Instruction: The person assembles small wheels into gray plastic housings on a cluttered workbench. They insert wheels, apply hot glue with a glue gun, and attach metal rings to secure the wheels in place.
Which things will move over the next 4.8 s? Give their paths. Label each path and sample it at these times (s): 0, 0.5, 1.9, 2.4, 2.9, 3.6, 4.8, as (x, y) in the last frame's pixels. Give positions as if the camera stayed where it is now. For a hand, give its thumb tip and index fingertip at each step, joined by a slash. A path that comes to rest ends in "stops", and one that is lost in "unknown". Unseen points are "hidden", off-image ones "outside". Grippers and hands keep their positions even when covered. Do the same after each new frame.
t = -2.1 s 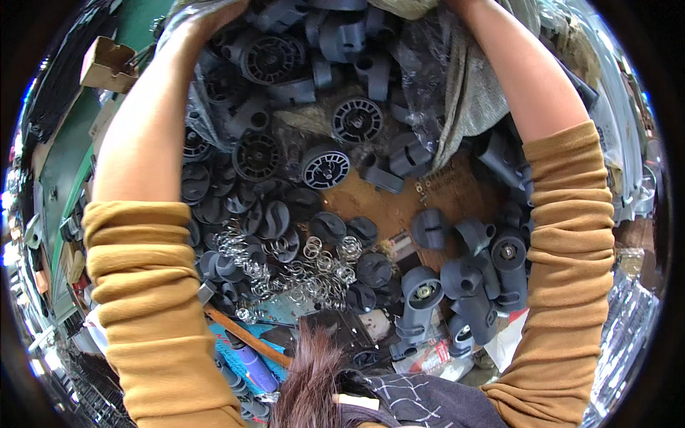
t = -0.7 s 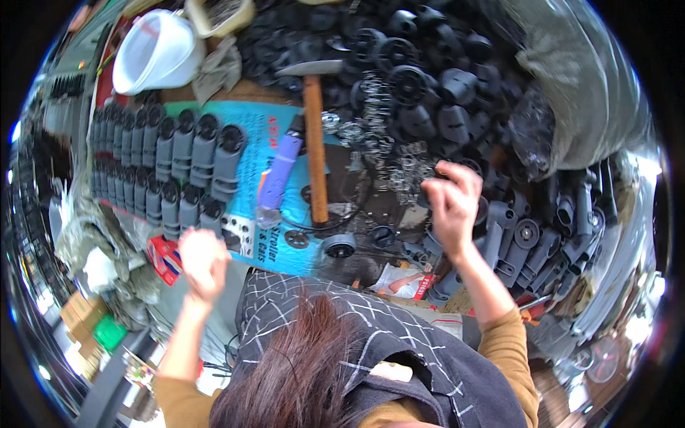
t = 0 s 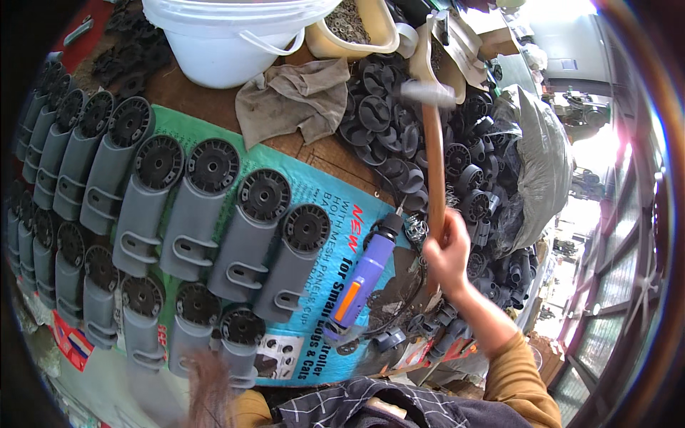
wooden-handled hammer: (435, 177) (408, 61) (381, 35) stops
purple electric screwdriver: (363, 278) (363, 278) (363, 278) (391, 221) (383, 214) stops
round gray wheel joint piece: (387, 339) (387, 339) (421, 316) (421, 289) (419, 256) stops
left hand: (249, 312)/(245, 311) (226, 319)/(223, 319) (334, 337)/(364, 321) (334, 254)/(377, 234) (343, 10)/(342, 4) outside (427, 295)/(418, 287)
right hand: (427, 234)/(434, 206) (397, 63)/(408, 40) (396, 315)/(418, 305) (399, 263)/(419, 252) (389, 321)/(401, 316) (375, 339)/(386, 333) (407, 308)/(429, 300)

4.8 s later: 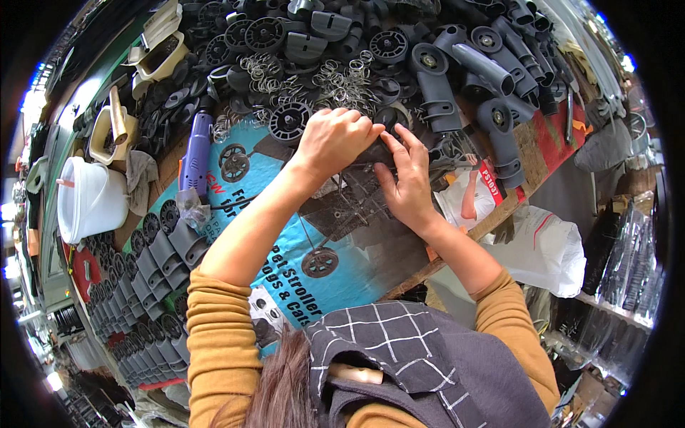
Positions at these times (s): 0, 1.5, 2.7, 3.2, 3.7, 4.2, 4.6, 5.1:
long gray plastic housing: (182, 233) (200, 234) (322, 250) (322, 250) (325, 262) (323, 277) (315, 303) (315, 303)
round gray wheel joint piece: (290, 121) (290, 121) (290, 121) (290, 121) (290, 121) (287, 128) (292, 222) (357, 215)
tangled bunch of metal springs: (226, 124) (226, 124) (220, 149) (237, 160) (227, 164) stops
metal coil spring: hidden hidden hidden (307, 178) (291, 240) (303, 249) stops
left hand: (376, 131)/(356, 136) (238, 259)/(197, 227) (190, 170)/(197, 157) (249, 190)/(231, 175) (334, 250)/(272, 215) (341, 267)/(283, 230) (278, 251)/(269, 215) (325, 273)/(276, 231)
right hand: (376, 165)/(385, 131) (290, 171)/(293, 165) (251, 159)/(244, 142) (313, 179)/(308, 167) (304, 233)/(289, 222) (290, 154)/(278, 112) (311, 239)/(297, 187) (360, 222)/(355, 199)

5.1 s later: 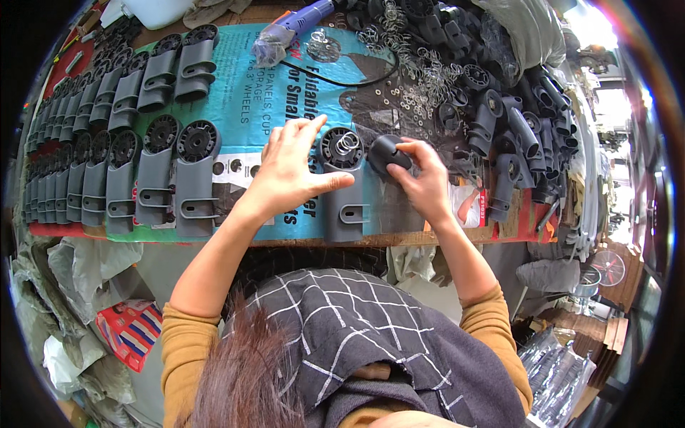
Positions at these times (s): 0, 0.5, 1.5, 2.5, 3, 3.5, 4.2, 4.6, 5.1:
long gray plastic housing: (344, 187) (342, 191) (358, 196) (342, 192) (341, 201) (339, 202) (347, 193) (349, 195) (353, 191)
round gray wheel joint piece: (390, 157) (346, 145) (354, 157) hidden hidden hidden hidden hidden hidden
left hand: (348, 178)/(323, 120) (344, 178)/(323, 129) (364, 140)/(350, 146) (356, 183)/(326, 140) (343, 199)/(336, 140) (345, 196)/(340, 150) (362, 176)/(354, 136) (367, 175)/(354, 137) (368, 174)/(352, 139)
right hand: (392, 163)/(401, 143) (356, 156)/(349, 127) (354, 173)/(366, 133) (345, 199)/(346, 176) (328, 175)/(334, 162) (329, 176)/(336, 168) (374, 150)/(379, 147) (368, 150)/(367, 146) (423, 88)/(424, 88)

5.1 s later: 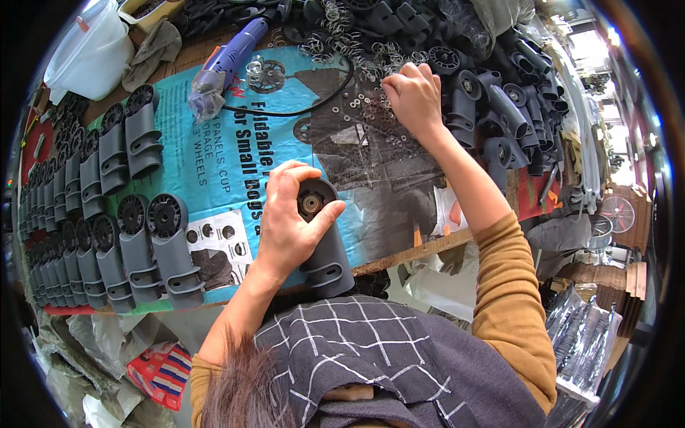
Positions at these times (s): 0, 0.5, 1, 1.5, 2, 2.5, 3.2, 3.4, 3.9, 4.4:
purple electric screwdriver: (229, 62) (229, 62) (229, 62) (224, 42) (419, 67) (485, 182) (437, 241) (425, 246) (386, 259) (349, 254)
small metal screw: hidden (337, 164) (337, 197) (337, 196) (338, 195) (338, 192) (328, 194) (325, 193) hidden hidden
left hand: (340, 207)/(315, 174) (339, 204)/(320, 184) (337, 201)/(329, 195) (345, 200)/(337, 193) (339, 200)/(330, 193) (339, 199)/(331, 191) (340, 201)/(328, 186) (337, 201)/(324, 185) (334, 196)/(322, 165) (328, 195)/(323, 168)
right hand: (387, 87)/(389, 85) (343, 161)/(346, 158) (291, 60)/(279, 49) (262, 33)/(210, 22) (371, 80)/(397, 52) (548, 191)/(487, 94) (492, 277)/(445, 124) (471, 279)/(429, 123) (397, 283)/(381, 127) (354, 297)/(328, 126)

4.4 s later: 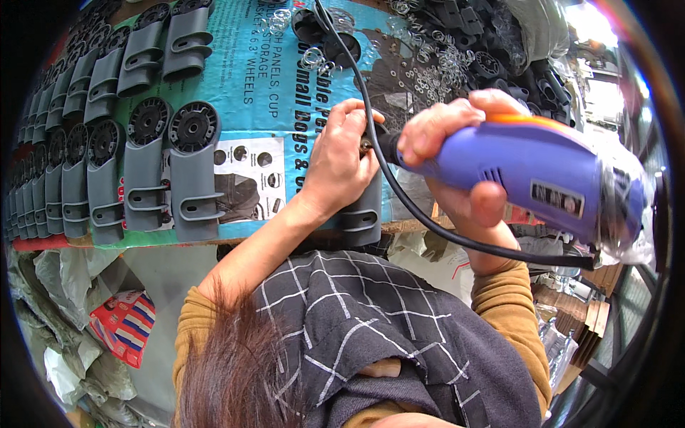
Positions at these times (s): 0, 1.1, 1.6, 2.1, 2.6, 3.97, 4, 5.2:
purple electric screwdriver: (514, 169) (418, 60) stops
long gray plastic housing: (363, 193) (572, 91) hidden hidden hidden hidden hidden hidden
long gray plastic housing: (195, 171) (198, 170) (318, 167) (318, 167) (318, 174) (378, 212) (378, 212) (358, 187)
round gray wheel joint piece: hidden hidden hidden hidden hidden (437, 120) (427, 130) (360, 142)
metal coil spring: hidden (308, 58) (313, 58) (365, 74) (323, 126) hidden hidden hidden
left hand: (372, 147)/(376, 120) (215, 141)/(191, 97) (314, 94)/(313, 47) (315, 57)/(307, 24) (326, 162)/(300, 97) (414, 153)/(394, 97) (419, 164)/(402, 104) (351, 161)/(335, 130)
right hand: (493, 212)/(466, 79) (585, 87)/(578, 83) (318, 71)/(331, 58) (360, 82)/(361, 65) (335, 135)/(329, 114) (471, 120)/(460, 100) (459, 136)/(451, 111) (372, 159)/(363, 129)

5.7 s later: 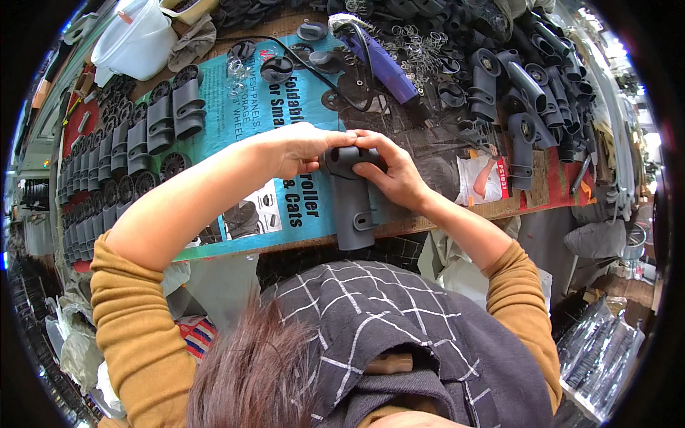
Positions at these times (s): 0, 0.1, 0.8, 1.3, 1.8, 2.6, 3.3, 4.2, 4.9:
purple electric screwdriver: (380, 66) (380, 66) (380, 66) (380, 66) (380, 66) (380, 66) (380, 66) (380, 66) (442, 54)
long gray plastic housing: (351, 196) (351, 199) (360, 183) (349, 207) (342, 209) (350, 204) stops
left hand: (353, 137)/(337, 153) (356, 141)/(342, 149) (348, 193)/(306, 146) (358, 181)/(335, 146) (356, 182)/(340, 146) (366, 177)/(345, 140) (365, 176)/(342, 143) (364, 171)/(355, 164) (368, 170)/(357, 164)
right hand: (352, 171)/(353, 143) (356, 172)/(362, 133) (342, 178)/(345, 159) (350, 157)/(343, 161) (376, 91)/(380, 88) (386, 147)/(388, 143) (430, 80)/(434, 78) (372, 134)/(380, 124) (422, 61)/(446, 43)

